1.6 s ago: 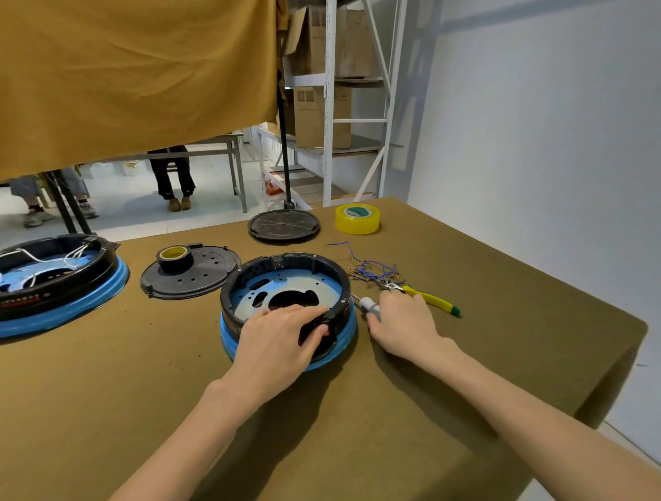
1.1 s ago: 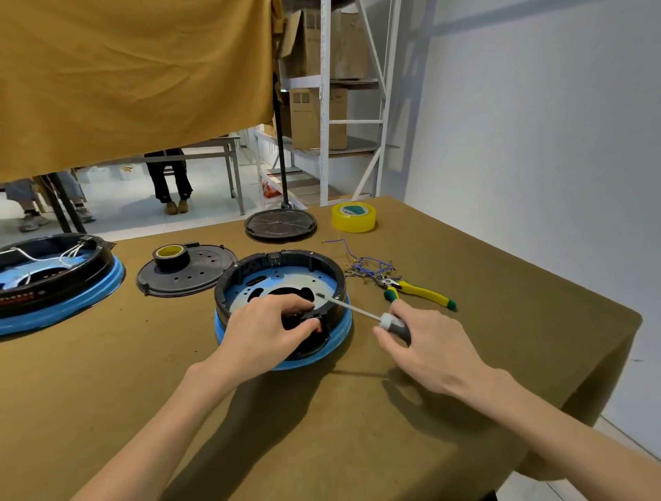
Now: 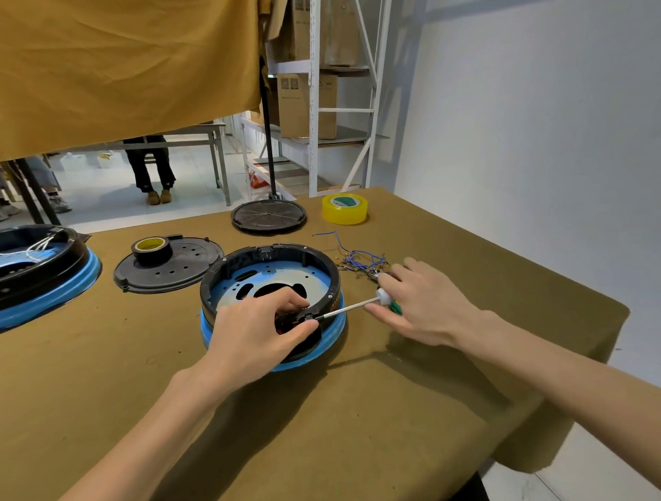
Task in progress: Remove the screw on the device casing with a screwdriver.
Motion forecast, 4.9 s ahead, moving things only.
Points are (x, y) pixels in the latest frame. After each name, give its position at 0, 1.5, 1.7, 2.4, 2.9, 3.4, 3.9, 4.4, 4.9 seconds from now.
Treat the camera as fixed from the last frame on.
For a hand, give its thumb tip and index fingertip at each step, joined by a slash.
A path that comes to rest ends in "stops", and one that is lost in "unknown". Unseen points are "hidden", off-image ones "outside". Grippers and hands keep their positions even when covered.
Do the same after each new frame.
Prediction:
gray-handled screwdriver: (384, 297) (387, 315) (389, 313) (378, 311) (354, 310) (373, 313) (375, 316) stops
left hand: (316, 317)/(309, 300) (316, 315)/(310, 300) (315, 314)/(311, 302) (296, 320)/(301, 293) (291, 299)/(299, 305) (298, 312)/(301, 301) (298, 314)/(300, 303) (301, 322)/(302, 299) (303, 319)/(301, 300)
right hand: (365, 302)/(391, 295) (376, 283)/(409, 321) (384, 281)/(408, 320) (373, 278)/(393, 312) (345, 279)/(363, 304) (362, 277)/(392, 314) (358, 277)/(396, 321) (356, 283)/(392, 330) (362, 282)/(389, 322)

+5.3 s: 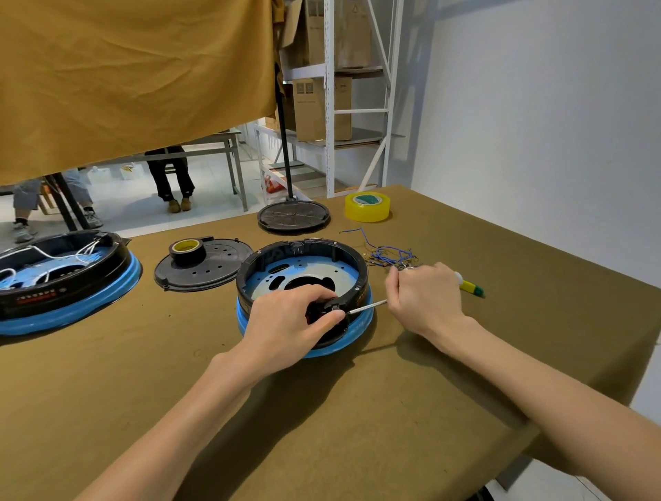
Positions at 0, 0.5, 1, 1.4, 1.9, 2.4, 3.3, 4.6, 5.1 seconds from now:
gray-handled screwdriver: (403, 296) (396, 290) (403, 297) (402, 301) (363, 311) (392, 297) (384, 290) (374, 274) (369, 275)
round black and blue device casing: (304, 295) (304, 296) (305, 295) (305, 295) (304, 296) (303, 292) (294, 292) (288, 292) (286, 290)
left hand: (344, 308)/(339, 292) (349, 308)/(338, 296) (348, 304)/(335, 300) (347, 303)/(337, 303) (321, 312)/(336, 291) (339, 307)/(342, 287) (336, 305)/(329, 284) (323, 299)/(321, 287) (323, 297)/(322, 286)
right hand: (393, 266)/(409, 301) (386, 261)/(402, 294) (392, 267)/(411, 302) (387, 269)/(413, 305) (326, 325)/(348, 328) (369, 299)/(377, 302) (353, 287)/(365, 298) (365, 254)/(381, 274) (361, 252)/(375, 278)

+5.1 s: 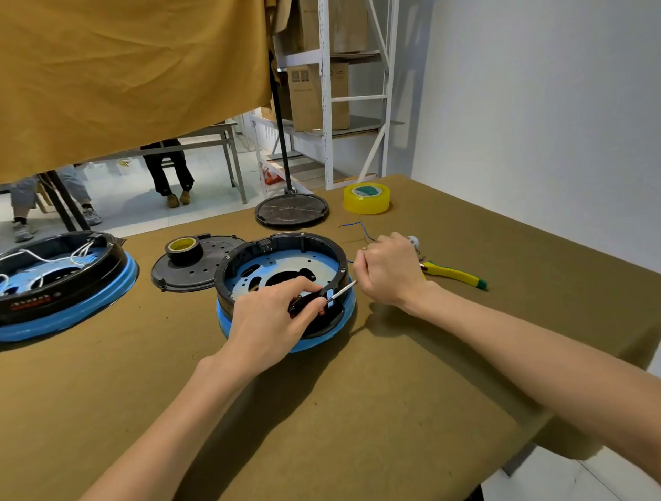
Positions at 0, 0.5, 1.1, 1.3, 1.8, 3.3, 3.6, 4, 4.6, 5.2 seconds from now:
gray-handled screwdriver: (370, 272) (372, 274) (356, 273) (365, 281) (378, 273) (378, 276) (356, 284) (332, 299) (334, 307) (368, 291)
round black and blue device casing: (284, 290) (279, 288) (279, 290) (279, 289) (279, 290) (277, 291) (275, 292) (273, 291) (271, 292) (269, 296)
left hand: (322, 296)/(321, 284) (318, 296)/(321, 277) (321, 293)/(321, 278) (322, 294)/(318, 277) (313, 288)/(313, 272) (317, 299)/(313, 275) (308, 308)/(310, 275) (310, 301)/(312, 281) (306, 297)/(310, 283) (318, 293)/(313, 269)
right hand: (361, 248)/(376, 274) (362, 252)/(375, 274) (343, 250)/(358, 272) (352, 258)/(367, 279) (367, 249)/(382, 272) (353, 263)/(378, 291) (319, 294)/(338, 298) (312, 297)/(320, 295) (311, 305)/(323, 308) (350, 292)/(348, 290)

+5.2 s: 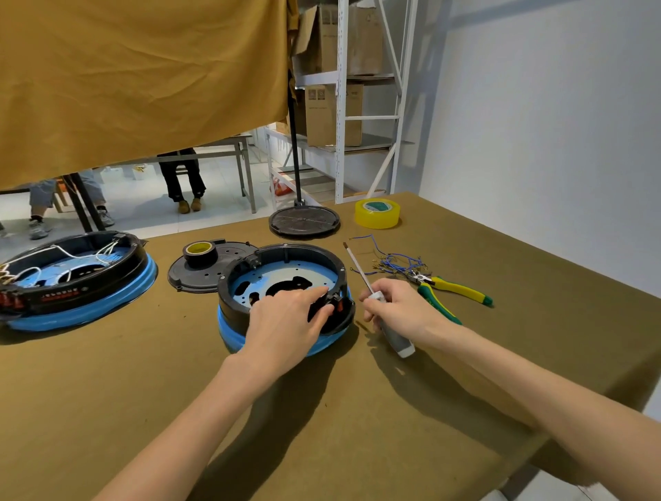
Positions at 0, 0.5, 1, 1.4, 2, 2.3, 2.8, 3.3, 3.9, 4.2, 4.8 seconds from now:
gray-handled screwdriver: (378, 301) (370, 302) (401, 327) (406, 329) (378, 344) (375, 346) (354, 355) (380, 342) (369, 290) (404, 273) (374, 309)
round black and blue device casing: (285, 301) (287, 318) (278, 323) (278, 324) (275, 323) (273, 324) (274, 324) (272, 322) (262, 318) (263, 317) (273, 306)
small black and red switch: (339, 305) (344, 303) (350, 301) (349, 302) (348, 302) (346, 301) (345, 299) (345, 298) (339, 291) (383, 277) (392, 282)
left hand: (332, 300)/(327, 277) (343, 328)/(345, 284) (347, 321)/(337, 276) (342, 323)/(331, 278) (340, 322)/(330, 279) (340, 320)/(327, 277) (340, 318)/(328, 277) (336, 324)/(331, 283) (335, 303)/(323, 295) (336, 295)/(318, 297) (304, 326)/(312, 311)
right hand: (362, 301)/(359, 299) (343, 293)/(343, 304) (383, 323)/(384, 329) (387, 324)/(387, 332) (363, 328)/(359, 338) (358, 334)/(354, 339) (339, 335)/(338, 333) (360, 332)/(360, 340) (344, 285)/(347, 286) (386, 274)/(391, 282) (358, 306)/(360, 320)

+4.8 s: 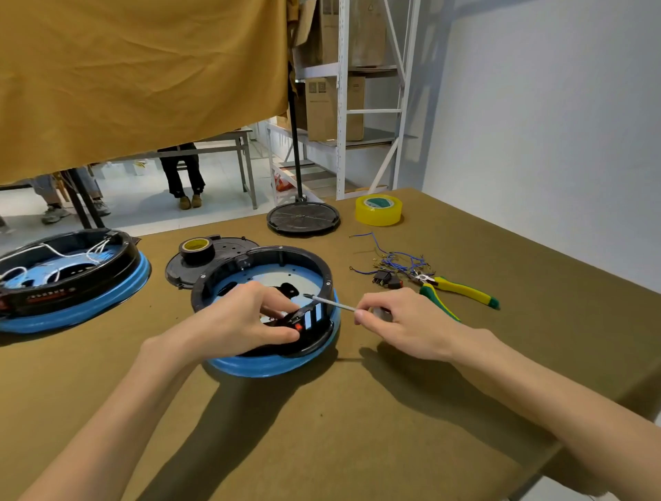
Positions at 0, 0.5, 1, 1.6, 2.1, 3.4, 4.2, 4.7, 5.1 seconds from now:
gray-handled screwdriver: (374, 312) (383, 331) (386, 329) (385, 317) (374, 303) (388, 318) (382, 318) (373, 347) (375, 342)
round black and blue device casing: (266, 309) (268, 311) (284, 310) (290, 307) (290, 305) stops
left hand: (299, 330)/(309, 314) (308, 340)/(291, 310) (315, 335)/(309, 303) (313, 332)/(312, 306) (311, 337)/(311, 302) (309, 318)/(314, 294) (310, 314)/(315, 294) (299, 323)/(312, 297) (298, 323)/(311, 301)
right hand: (357, 309)/(359, 324) (364, 327)/(372, 340) (364, 327)/(371, 335) (358, 286)/(392, 319) (359, 267)/(379, 303) (371, 292)/(374, 294) (348, 303)/(358, 310) (350, 341)/(362, 352) (364, 348)/(365, 344)

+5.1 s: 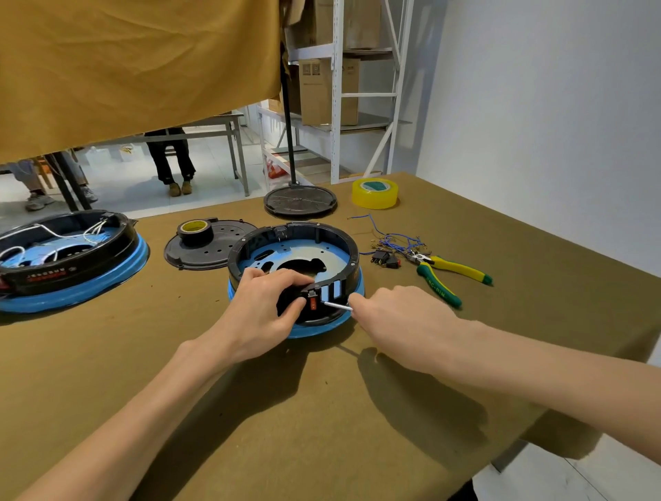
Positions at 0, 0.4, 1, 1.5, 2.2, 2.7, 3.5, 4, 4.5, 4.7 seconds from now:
gray-handled screwdriver: (376, 315) (380, 298) (370, 276) (365, 264) (361, 258) (372, 271) (393, 277) (405, 266) (382, 307) (387, 302)
small black and red switch: (313, 302) (311, 303) hidden hidden (312, 291) (317, 293) (366, 266) (384, 263) (394, 265) (394, 265)
left hand: (302, 299)/(314, 278) (304, 293)/(313, 280) (312, 289)/(317, 264) (312, 284)/(320, 265) (311, 290)/(316, 265) (313, 300)/(318, 267) (306, 297)/(312, 279) (306, 297)/(312, 273) (302, 298)/(307, 273) (300, 296)/(308, 268)
right hand: (366, 321)/(367, 317) (342, 300)/(367, 303) (342, 293)/(374, 283) (333, 285)/(359, 262) (329, 285)/(354, 254) (335, 296)/(361, 271) (360, 270)/(367, 276) (383, 257)/(394, 263) (362, 297)/(362, 310) (369, 296)/(365, 304)

